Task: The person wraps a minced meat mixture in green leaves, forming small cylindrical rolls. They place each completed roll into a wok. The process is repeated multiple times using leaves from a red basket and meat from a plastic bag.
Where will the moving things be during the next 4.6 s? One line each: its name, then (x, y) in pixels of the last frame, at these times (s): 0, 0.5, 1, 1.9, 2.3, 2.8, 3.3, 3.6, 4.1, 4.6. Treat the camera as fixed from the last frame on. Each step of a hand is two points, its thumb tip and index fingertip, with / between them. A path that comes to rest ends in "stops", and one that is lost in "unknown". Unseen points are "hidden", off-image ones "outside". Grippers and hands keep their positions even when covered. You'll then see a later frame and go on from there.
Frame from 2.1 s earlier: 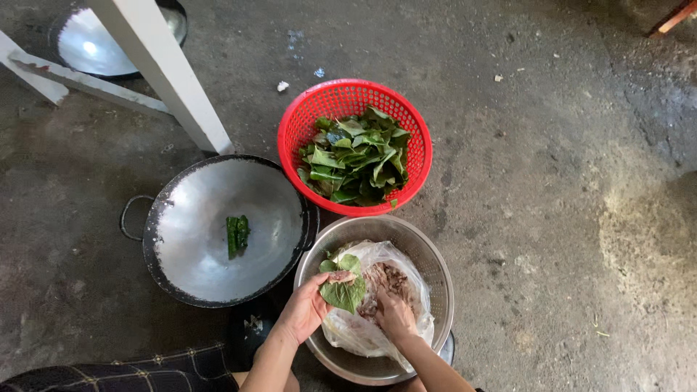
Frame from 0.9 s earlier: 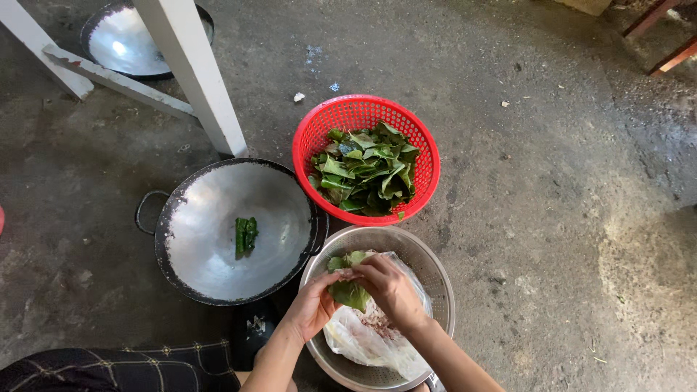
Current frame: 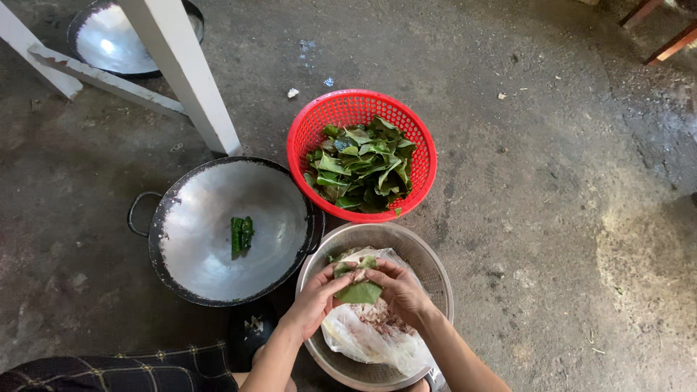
green leaf wrapped around minced meat: (357, 285) (354, 276) (353, 265) (342, 264) (323, 257) (285, 231) (221, 231) (223, 234) (238, 219) (232, 231)
green leaf wrapped around minced meat: hidden hidden hidden hidden hidden hidden hidden (387, 175) (392, 180) (373, 263)
left hand: (350, 277)/(359, 265) (339, 267)/(354, 261) (357, 277)/(342, 274) (348, 274)/(342, 266) (327, 257)/(324, 254) (289, 232)/(278, 233) (222, 236)/(220, 233) (229, 235)/(223, 235) (253, 215)/(237, 209) (372, 267)/(376, 259)
right hand: (371, 274)/(369, 268) (364, 284)/(359, 264) (362, 267)/(365, 272) (352, 264)/(354, 260) (330, 256)/(333, 250) (331, 231)/(331, 222) (385, 280)/(378, 268) (378, 189)/(380, 186) (398, 193)/(407, 189) (401, 247)/(400, 243)

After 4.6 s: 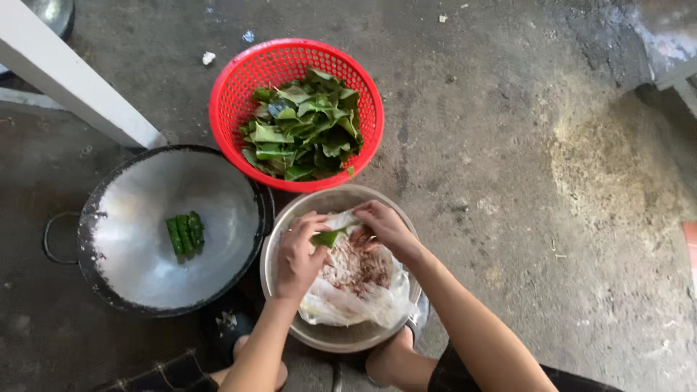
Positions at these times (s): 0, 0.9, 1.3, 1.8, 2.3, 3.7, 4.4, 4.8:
green leaf wrapped around minced meat: (329, 236) (318, 267) (334, 270) (326, 277) (337, 279) (325, 282) (326, 280) (322, 276)
left hand: (327, 242)/(329, 234) (329, 269)/(319, 269) (332, 271)/(322, 268) (323, 269)/(318, 260) (320, 272)/(324, 262) (329, 264)/(327, 252) (313, 261)/(320, 254) (310, 263)/(317, 252)
right hand: (356, 212)/(355, 208) (364, 301)/(367, 298) (369, 297)/(372, 294) (373, 278)/(373, 276) (326, 264)/(320, 258) (320, 267)/(308, 251) (318, 264)/(314, 251) (320, 260)/(312, 257)

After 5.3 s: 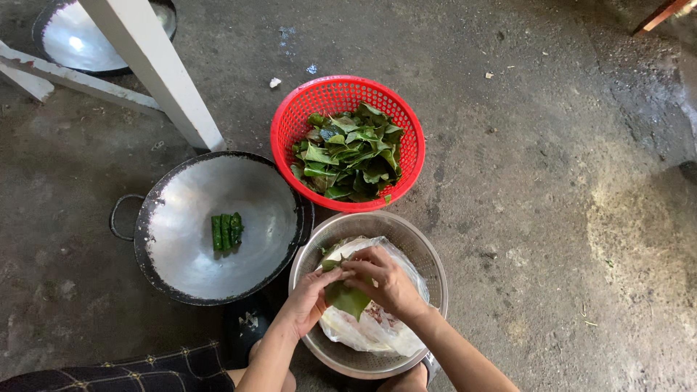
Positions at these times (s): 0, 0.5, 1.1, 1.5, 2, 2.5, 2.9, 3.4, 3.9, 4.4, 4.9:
green leaf wrapped around minced meat: (346, 294) (349, 296) (347, 291) (346, 287) (351, 285) (349, 284) (345, 285) (343, 284) (346, 289) (346, 285) (345, 276)
left hand: (339, 271)/(349, 271) (350, 283)/(352, 276) (345, 274)/(347, 264) (336, 268)/(339, 262) (332, 270)/(346, 258) (336, 279)/(345, 261) (331, 282)/(339, 262) (330, 279)/(339, 262) (341, 272)/(347, 263) (334, 267)/(343, 252) (337, 268)/(340, 253)
right hand: (346, 282)/(344, 264) (346, 279)/(342, 267) (353, 270)/(347, 257) (381, 258)/(373, 260) (386, 284)/(386, 283) (383, 271)/(384, 273) (377, 280)/(379, 274) (380, 279)/(376, 281) (340, 270)/(340, 267) (343, 265)/(344, 260) (356, 275)/(346, 243)

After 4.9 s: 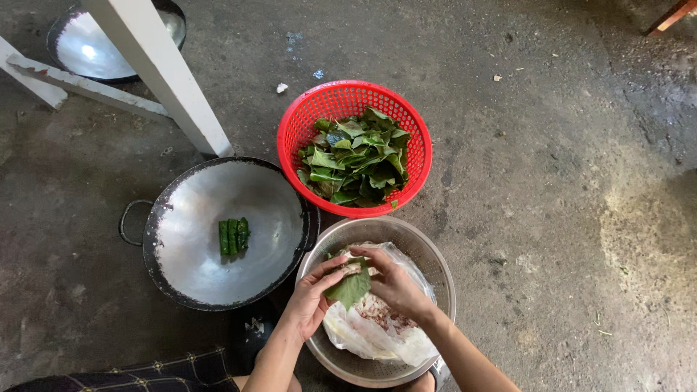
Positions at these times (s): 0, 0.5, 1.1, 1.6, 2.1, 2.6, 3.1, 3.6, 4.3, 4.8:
green leaf wrapped around minced meat: (348, 284) (343, 261) (341, 264) (323, 257) (249, 224) (211, 236) stops
green leaf wrapped around minced meat: hidden hidden hidden hidden (319, 156) (319, 156) (319, 154) (330, 160) (349, 257) (360, 279)
left hand: (341, 276)/(344, 260) (354, 274)/(352, 268) (348, 278)/(335, 268) (329, 269)/(322, 265) (253, 227)/(250, 227) (212, 242)/(208, 242) (229, 238)/(212, 244) (268, 194)/(255, 189) (352, 256)/(340, 257) (357, 275)/(349, 265)
right hand: (360, 283)/(350, 250) (356, 263)/(357, 267) (347, 267)/(350, 271) (332, 258)/(332, 257) (318, 240)/(318, 226) (353, 208)/(349, 206) (330, 163)/(325, 157) (325, 145)/(326, 143) (378, 280)/(377, 272) (398, 323)/(400, 322)

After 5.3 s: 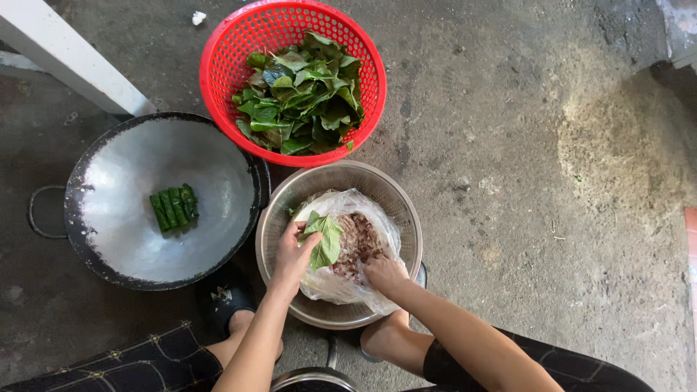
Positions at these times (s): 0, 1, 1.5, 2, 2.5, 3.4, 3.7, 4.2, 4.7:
left hand: (321, 235)/(315, 227) (329, 248)/(330, 229) (318, 224)/(325, 213) (306, 216)/(313, 209) (319, 226)/(325, 218) (312, 225)/(319, 219) (315, 233)/(323, 217) (304, 225)/(314, 214) (297, 225)/(306, 214)
right hand: (370, 272)/(369, 275) (339, 238)/(332, 238) (323, 226)/(315, 213) (314, 249)/(305, 217) (323, 226)/(317, 218) (318, 228)/(314, 221) (317, 233)/(312, 213) (325, 227)/(318, 213) (325, 231)/(315, 208)

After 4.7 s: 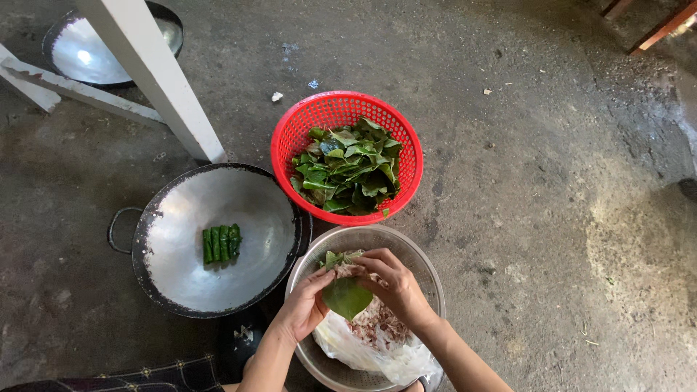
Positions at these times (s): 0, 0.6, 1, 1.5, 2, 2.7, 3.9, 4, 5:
green leaf wrapped around minced meat: (346, 292) (348, 291) (356, 294) (360, 296) (360, 294) (351, 264) (331, 258) (321, 257) (200, 237)
left hand: (333, 272)/(343, 265) (340, 272)/(347, 268) (352, 277)/(350, 261) (350, 284)/(360, 262) (355, 292)/(361, 271) (362, 284)/(354, 263) (333, 266)/(318, 263) (326, 263)/(319, 257) (205, 239)/(198, 240)
right hand: (359, 281)/(355, 259) (374, 261)/(375, 244) (370, 277)/(363, 274) (372, 280)/(372, 273) (372, 279)/(370, 270) (367, 268)/(366, 271) (340, 262)/(342, 259) (334, 262)/(337, 257) (355, 273)/(354, 283)

